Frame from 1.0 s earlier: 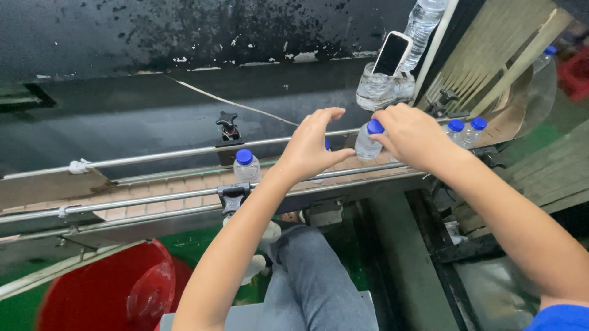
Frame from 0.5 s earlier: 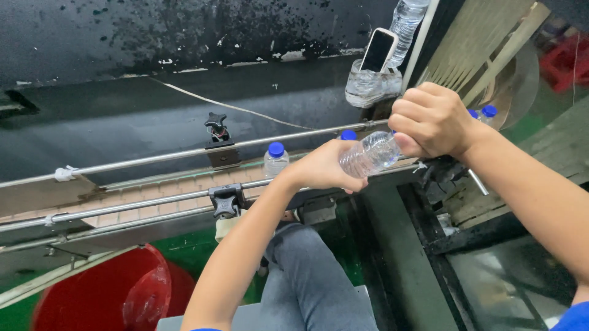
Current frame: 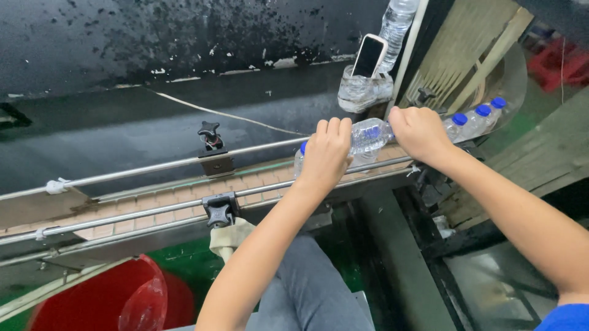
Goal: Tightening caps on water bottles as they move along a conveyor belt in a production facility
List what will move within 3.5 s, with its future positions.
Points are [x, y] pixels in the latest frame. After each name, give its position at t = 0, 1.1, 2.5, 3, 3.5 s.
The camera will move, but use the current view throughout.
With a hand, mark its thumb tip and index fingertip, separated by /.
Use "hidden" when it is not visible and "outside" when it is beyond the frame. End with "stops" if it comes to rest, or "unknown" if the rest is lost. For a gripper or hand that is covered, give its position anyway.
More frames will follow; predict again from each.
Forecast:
clear water bottle with blue cap: [366, 136] [287, 127] [351, 149] [426, 132] [426, 132]
left hand: [348, 155]/[344, 127] [300, 167]/[289, 112] [293, 148]/[269, 126] [307, 140]/[286, 121] [380, 267]/[376, 232]
right hand: [391, 111]/[404, 135] [304, 120]/[297, 101] [349, 129]/[367, 128] [360, 150]/[372, 142] [404, 258]/[403, 257]

